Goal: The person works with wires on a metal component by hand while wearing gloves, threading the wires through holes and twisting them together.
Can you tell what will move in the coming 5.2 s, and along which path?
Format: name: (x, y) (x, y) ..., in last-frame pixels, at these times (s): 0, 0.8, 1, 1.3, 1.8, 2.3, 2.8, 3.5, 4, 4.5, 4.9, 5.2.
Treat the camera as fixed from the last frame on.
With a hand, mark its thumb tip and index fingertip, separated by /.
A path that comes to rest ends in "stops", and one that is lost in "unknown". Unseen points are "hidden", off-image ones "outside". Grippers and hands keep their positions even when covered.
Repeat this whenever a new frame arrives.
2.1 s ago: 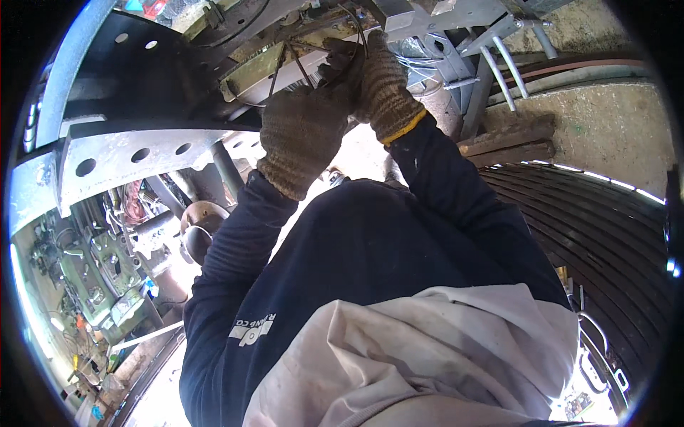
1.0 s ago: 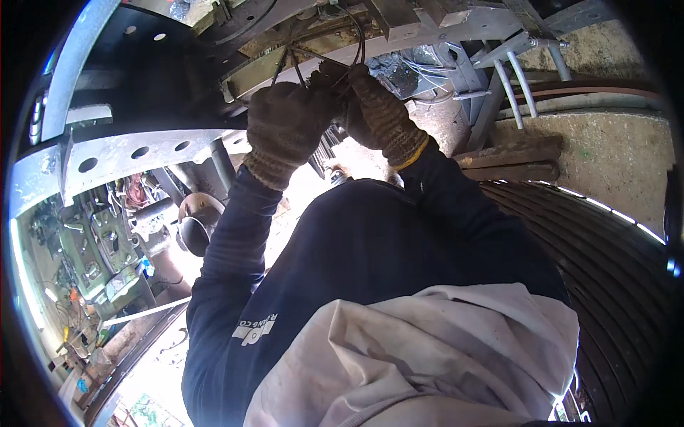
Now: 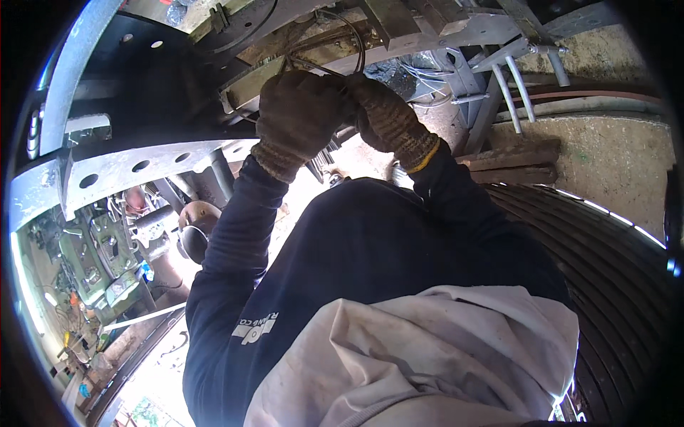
thin metal rod: (360, 68) (366, 75) (363, 82) (371, 80) (368, 79) (363, 69) (361, 71) (359, 67) (361, 64) (363, 57) stops
left hand: (347, 108)/(339, 87) (331, 131)/(325, 115) (314, 132)/(315, 111) (339, 130)/(337, 113) (342, 128)/(338, 115) (336, 112)/(328, 106) (325, 112)/(327, 101) (344, 101)/(338, 94) (337, 104)/(335, 94) (358, 91)/(349, 83) (363, 97)/(352, 81) (359, 98)/(353, 84)
right hand: (353, 82)/(327, 88) (347, 88)/(339, 106) (337, 118)/(332, 105) (352, 130)/(344, 98) (348, 103)/(341, 105) (353, 117)/(348, 92) (324, 106)/(324, 87) (345, 114)/(337, 86) (340, 102)/(337, 82) (351, 100)/(339, 75) (357, 94)/(337, 73) (357, 101)/(337, 77)

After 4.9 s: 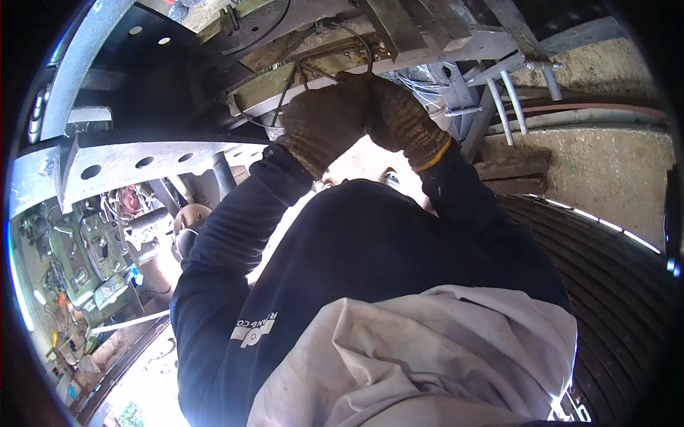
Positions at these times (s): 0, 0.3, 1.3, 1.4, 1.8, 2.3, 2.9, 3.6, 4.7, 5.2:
thin metal rod: (370, 66) (372, 66) (360, 90) (364, 81) (381, 84) (377, 73) (368, 78) (367, 65) (367, 70) (340, 47)
left hand: (368, 106)/(358, 91) (364, 108)/(359, 93) (336, 108)/(334, 71) (368, 138)/(361, 97) (337, 137)/(336, 127) (342, 121)/(332, 121) (335, 118)/(318, 115) (358, 105)/(344, 99) (347, 110)/(328, 105) (259, 111)/(276, 122)
right hand: (361, 104)/(342, 82) (361, 111)/(343, 86) (355, 130)/(349, 108) (376, 112)/(363, 101) (373, 96)/(356, 95) (359, 91)/(353, 96) (346, 100)/(333, 101) (360, 83)/(345, 84) (348, 82)/(338, 92) (418, 91)/(417, 57)

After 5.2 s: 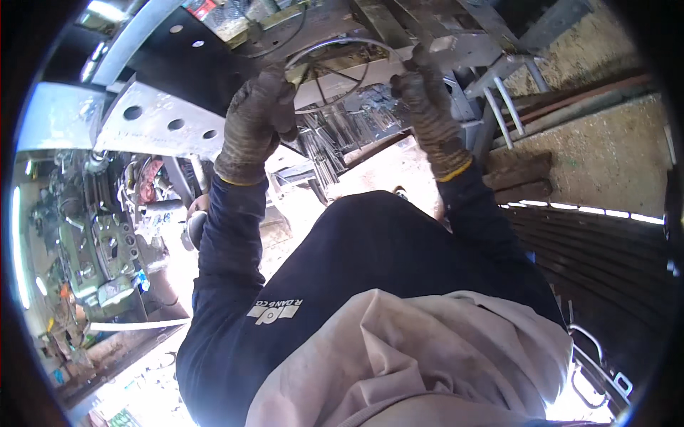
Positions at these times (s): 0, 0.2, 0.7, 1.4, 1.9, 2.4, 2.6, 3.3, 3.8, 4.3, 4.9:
thin metal rod: (342, 41) (314, 40) (233, 112) (171, 216) (177, 250) hidden hidden hidden hidden hidden hidden
left hand: (279, 81)/(291, 94) (234, 85)/(274, 98) (212, 191)/(223, 155) (187, 263)/(177, 240) (191, 291)/(191, 274) (163, 219)/(157, 213) (163, 183)/(155, 179) (140, 192)/(132, 188) (188, 275)/(188, 270) (306, 330)/(305, 328) (303, 326)/(304, 327)
right hand: (407, 77)/(406, 54) (407, 53)/(388, 44) (322, 65)/(313, 65) (204, 142)/(203, 157) (188, 188)/(190, 199) (231, 198)/(238, 195) (266, 198)/(271, 195) (305, 213)/(306, 205) (360, 210)/(361, 206) (379, 205)/(384, 215) (391, 143)/(391, 152)

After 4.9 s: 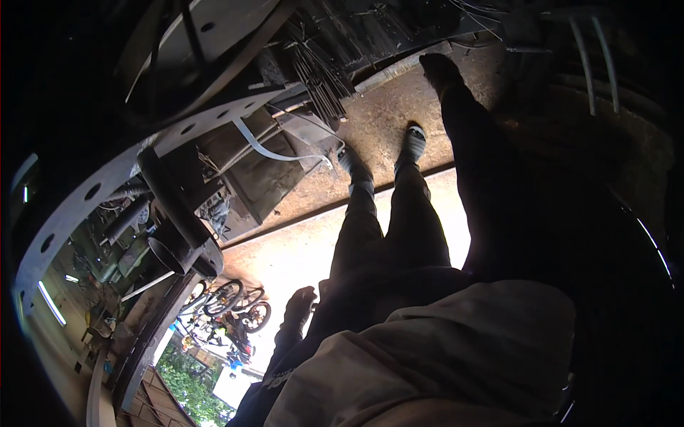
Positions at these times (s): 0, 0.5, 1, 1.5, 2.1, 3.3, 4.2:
thin metal rod: hidden hidden hidden (427, 114) (450, 144) (457, 19) (466, 31)
left hand: (310, 290)/(312, 288) (300, 294)/(302, 293) (296, 282)/(298, 281) (318, 235)/(317, 224) (470, 201)/(478, 182) outside outside
right hand: (420, 56)/(420, 67) (410, 22)/(416, 28) (416, 37)/(422, 41) (422, 177)/(419, 177) (452, 255)/(442, 211) (474, 113)/(457, 80) (483, 127)/(471, 86)

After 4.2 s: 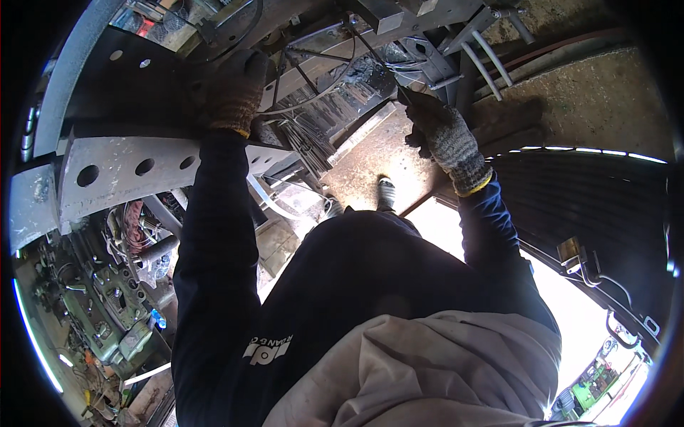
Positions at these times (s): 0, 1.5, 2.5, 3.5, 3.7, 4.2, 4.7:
thin metal rod: (393, 77) (360, 74) (359, 57) (360, 68) (351, 83) (376, 139) (392, 80)
left hand: (263, 54)/(255, 55) (275, 57)/(266, 58) (271, 62)/(265, 64) (311, 65)/(304, 51) (347, 105)/(341, 88) (358, 154)/(352, 121) (394, 147)/(379, 137)
right hand: (410, 107)/(403, 100) (343, 86)/(333, 86) (353, 63)/(329, 67) (353, 88)/(344, 83) (321, 149)/(323, 124) (368, 156)/(359, 143) (392, 88)/(372, 87)

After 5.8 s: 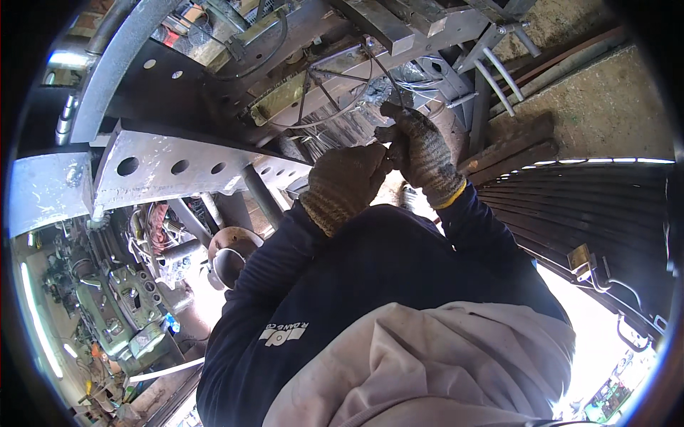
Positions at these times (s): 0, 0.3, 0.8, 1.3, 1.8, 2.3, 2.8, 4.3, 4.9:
thin metal rod: (401, 100) (401, 102) (373, 80) (373, 63) (372, 73) (370, 72) (371, 73) (369, 68) (374, 77)
left hand: (389, 167)/(379, 159) (387, 165)/(379, 158) (326, 154)/(330, 145) (344, 138)/(343, 120) (367, 124)/(372, 101) (344, 113)/(352, 100) (362, 113)/(358, 103) (367, 100)/(361, 93) (342, 117)/(343, 110)
right hand: (402, 114)/(384, 110) (411, 83)/(383, 89) (385, 76)/(350, 81) (389, 61)/(351, 74) (384, 67)/(348, 72) (368, 82)/(341, 84) (368, 83)/(341, 88) (354, 97)/(351, 93) (361, 88)/(352, 100)

